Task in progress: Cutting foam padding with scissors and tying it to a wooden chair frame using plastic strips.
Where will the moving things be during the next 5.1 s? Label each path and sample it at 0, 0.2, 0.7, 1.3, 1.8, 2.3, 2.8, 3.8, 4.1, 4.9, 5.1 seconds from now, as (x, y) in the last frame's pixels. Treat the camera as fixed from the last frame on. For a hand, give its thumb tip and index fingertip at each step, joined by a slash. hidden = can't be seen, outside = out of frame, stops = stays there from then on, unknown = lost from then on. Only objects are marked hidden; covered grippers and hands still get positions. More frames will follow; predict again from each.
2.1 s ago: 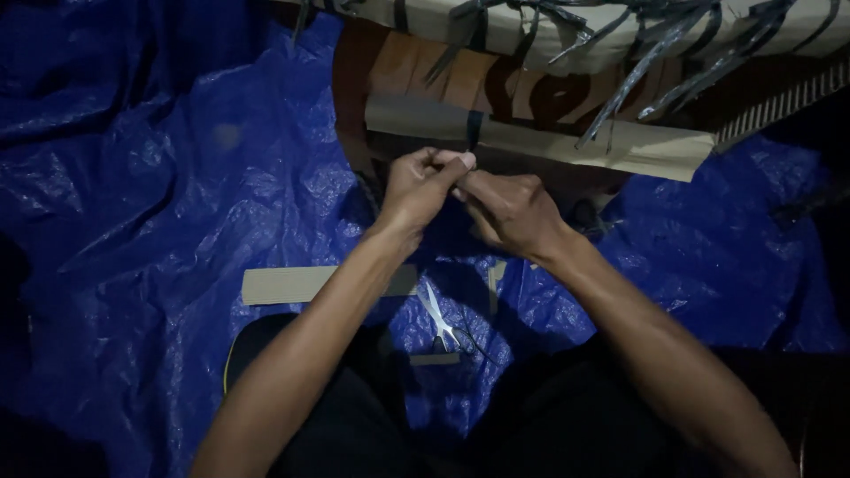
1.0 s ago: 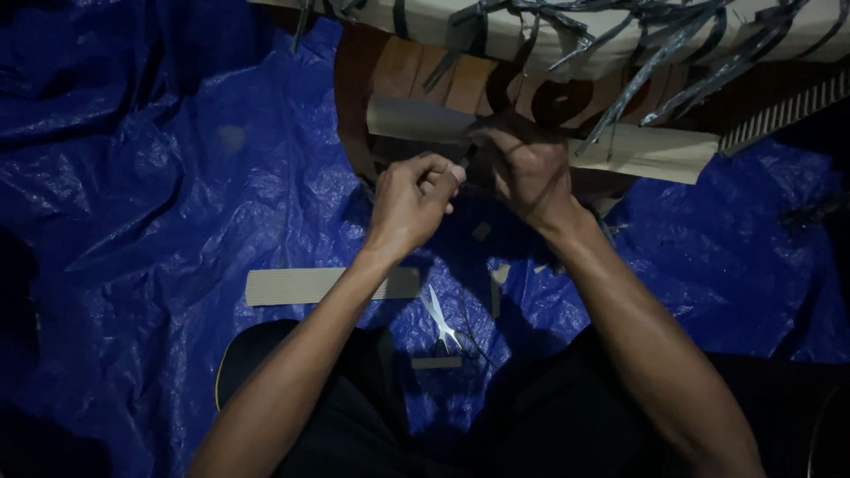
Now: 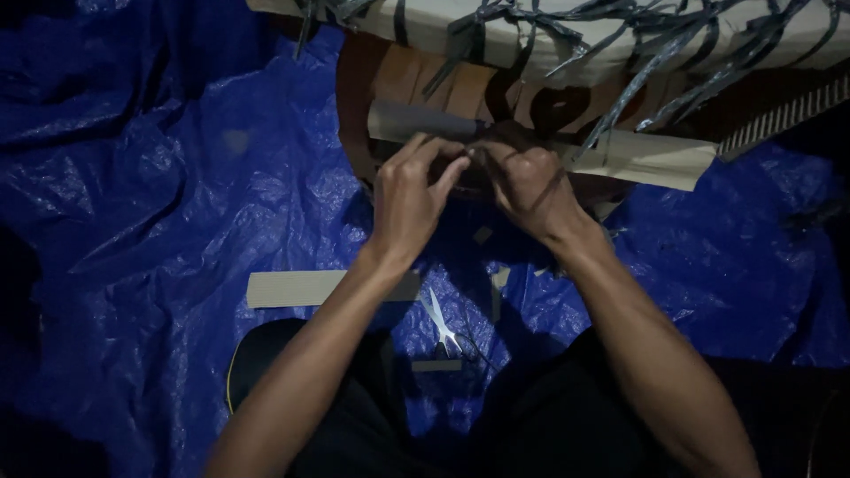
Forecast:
short dark plastic tie: (477, 141) (476, 143) (475, 144) (483, 144) (483, 143) (487, 147) (483, 139) (487, 135) (493, 131) (485, 140) (484, 138)
left hand: (463, 163)/(455, 147) (459, 160)/(455, 156) (457, 152)/(449, 138) (468, 157)/(458, 137) (465, 155)/(456, 149) (472, 145)/(463, 165) (473, 145)/(475, 155) (469, 157)/(472, 159) (470, 158)/(471, 161) (475, 158)/(469, 158) (471, 150)/(467, 148)
right hand: (488, 169)/(477, 144) (491, 171)/(479, 141) (492, 174)/(479, 143) (516, 173)/(488, 147) (506, 173)/(501, 143) (493, 176)/(498, 153) (497, 177)/(513, 147) (515, 152)/(513, 135) (519, 144)/(521, 138) (491, 156)/(484, 138) (480, 162)/(481, 140)

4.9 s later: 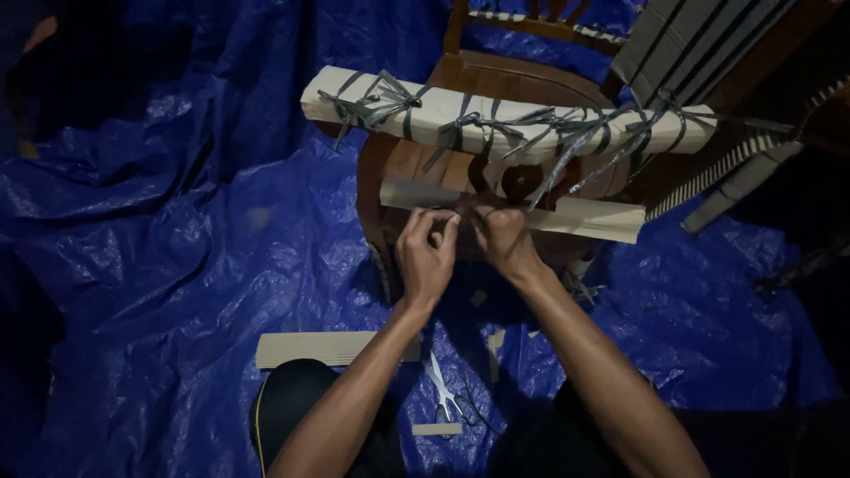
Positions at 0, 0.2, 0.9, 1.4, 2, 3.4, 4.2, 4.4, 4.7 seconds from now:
left hand: (455, 218)/(451, 218) (452, 212)/(450, 211) (447, 224)/(443, 222) (438, 213)/(435, 203) (450, 218)/(439, 201) (458, 218)/(438, 210) (450, 210)/(442, 201) (449, 210)/(445, 199) (443, 212)/(437, 192)
right hand: (470, 218)/(464, 205) (461, 223)/(461, 207) (472, 219)/(472, 209) (477, 219)/(467, 206) (474, 228)/(468, 210) (480, 227)/(476, 211) (485, 229)/(485, 211) (487, 232)/(482, 209) (479, 229)/(480, 211)

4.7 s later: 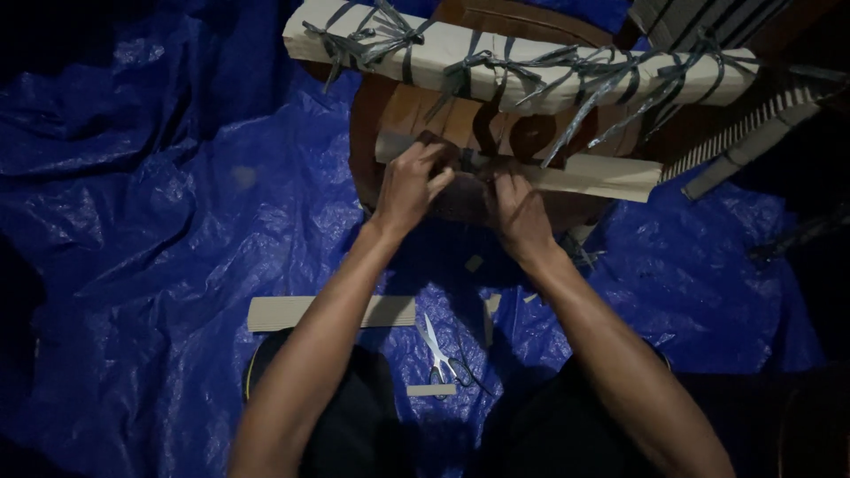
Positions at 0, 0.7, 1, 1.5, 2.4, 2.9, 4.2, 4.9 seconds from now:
long dark plastic strip: (471, 374) (471, 374) (478, 362) (474, 357) (584, 237) (576, 231) (565, 205) (568, 210)
left hand: (451, 171)/(444, 148) (448, 241)/(445, 236) (466, 342)/(462, 336) (476, 346)/(463, 331) (541, 241)/(536, 246) (533, 237)/(528, 232) (525, 221)/(516, 211) (518, 219)/(517, 207)
right hand: (489, 191)/(492, 170) (561, 186)/(571, 187) (590, 202)/(601, 211) (577, 255)/(586, 255) (551, 232)/(546, 230) (537, 231)/(534, 233) (529, 230)/(536, 224) (525, 232)/(530, 222)

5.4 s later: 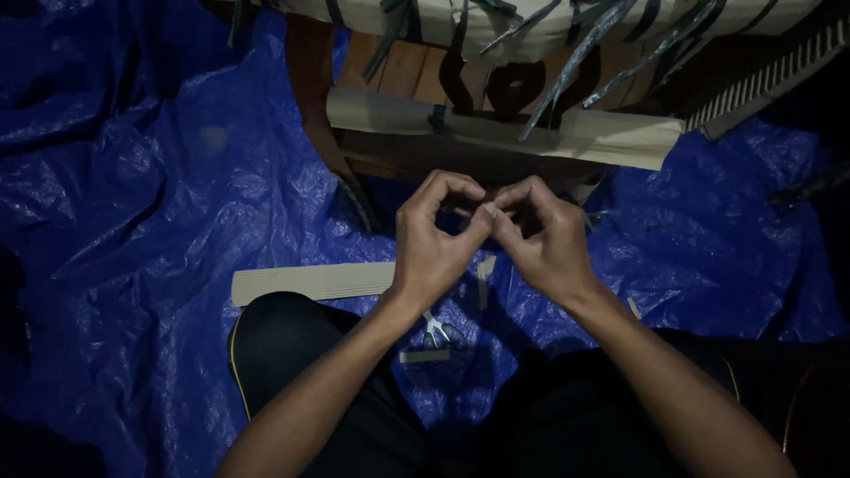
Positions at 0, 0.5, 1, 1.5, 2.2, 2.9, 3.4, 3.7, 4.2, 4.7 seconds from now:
long dark plastic strip: (486, 212) (490, 203) (485, 201) (483, 204) (480, 212) (480, 222) (482, 223) (484, 223) (488, 227) (477, 164)
left hand: (490, 206)/(480, 194) (490, 205)/(485, 190) (489, 203)/(483, 188) (485, 208)/(466, 200) (485, 207)/(462, 197) (480, 205)/(476, 201) (479, 204)/(475, 198) (480, 206)/(476, 200) (487, 206)/(483, 205) (362, 138)/(377, 141)
right hand: (490, 211)/(500, 204) (488, 210)/(495, 196) (489, 216)/(494, 193) (484, 209)/(493, 206) (493, 200)/(499, 204) (492, 200)/(497, 200) (493, 203)/(497, 202) (493, 204)/(498, 206) (492, 204)/(502, 210) (558, 155)/(547, 155)

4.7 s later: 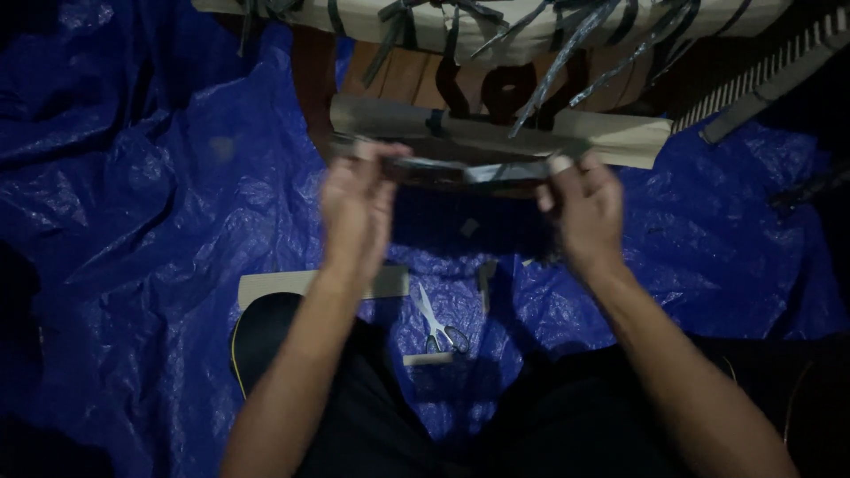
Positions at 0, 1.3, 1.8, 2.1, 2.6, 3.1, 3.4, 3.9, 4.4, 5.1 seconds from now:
long dark plastic strip: (471, 170) (502, 210) (496, 200) (468, 205) (463, 219) (475, 207) (490, 211) (486, 207) (482, 202) (479, 197)
left hand: (362, 147)/(376, 149) (475, 212)/(480, 226) (479, 211)/(495, 224) (468, 202)/(485, 205) (461, 256)/(462, 267) (466, 216)/(461, 209) (475, 215)/(467, 211) (467, 205)/(460, 195) (471, 209)/(469, 191) (465, 202)/(467, 191)
right hand: (550, 161)/(539, 161) (483, 215)/(482, 204) (508, 187)/(507, 186) (484, 212)/(486, 206) (478, 250)/(467, 244) (483, 206)/(489, 205) (484, 195)/(489, 204) (479, 203)/(474, 206) (485, 201)/(487, 199) (486, 198)/(498, 187)

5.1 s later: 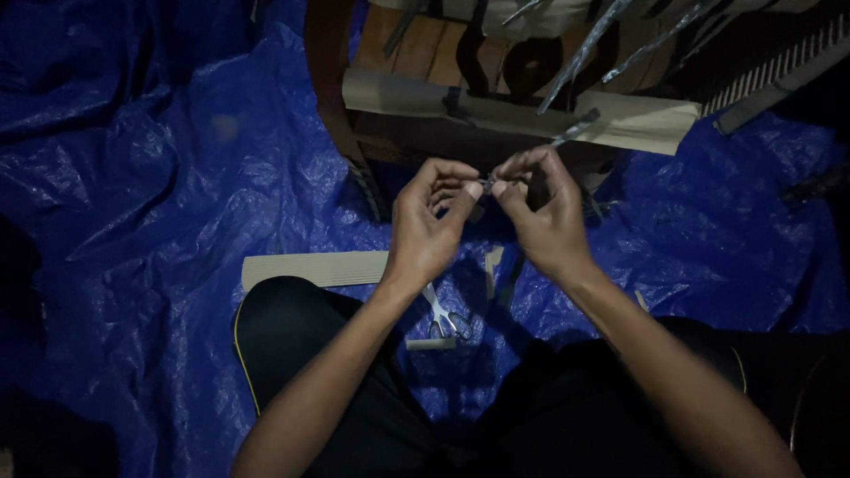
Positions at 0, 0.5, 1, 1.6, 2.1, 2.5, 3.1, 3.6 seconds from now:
long dark plastic strip: (491, 183) (496, 187) (489, 191) (489, 189) (521, 187) (499, 186) (489, 177) (500, 190)
left hand: (477, 188)/(479, 177) (478, 192)/(478, 181) (471, 186)/(474, 172) (476, 190)/(480, 183) (471, 192)/(467, 181) (491, 199)/(480, 179) (444, 163)/(441, 162) (478, 203)/(471, 212)
right hand: (498, 185)/(511, 174) (491, 186)/(497, 187) (487, 194)/(486, 192) (496, 192)/(492, 194) (514, 173)/(511, 188) (503, 181)/(496, 192) (505, 180)/(509, 181) (519, 183)/(517, 174)

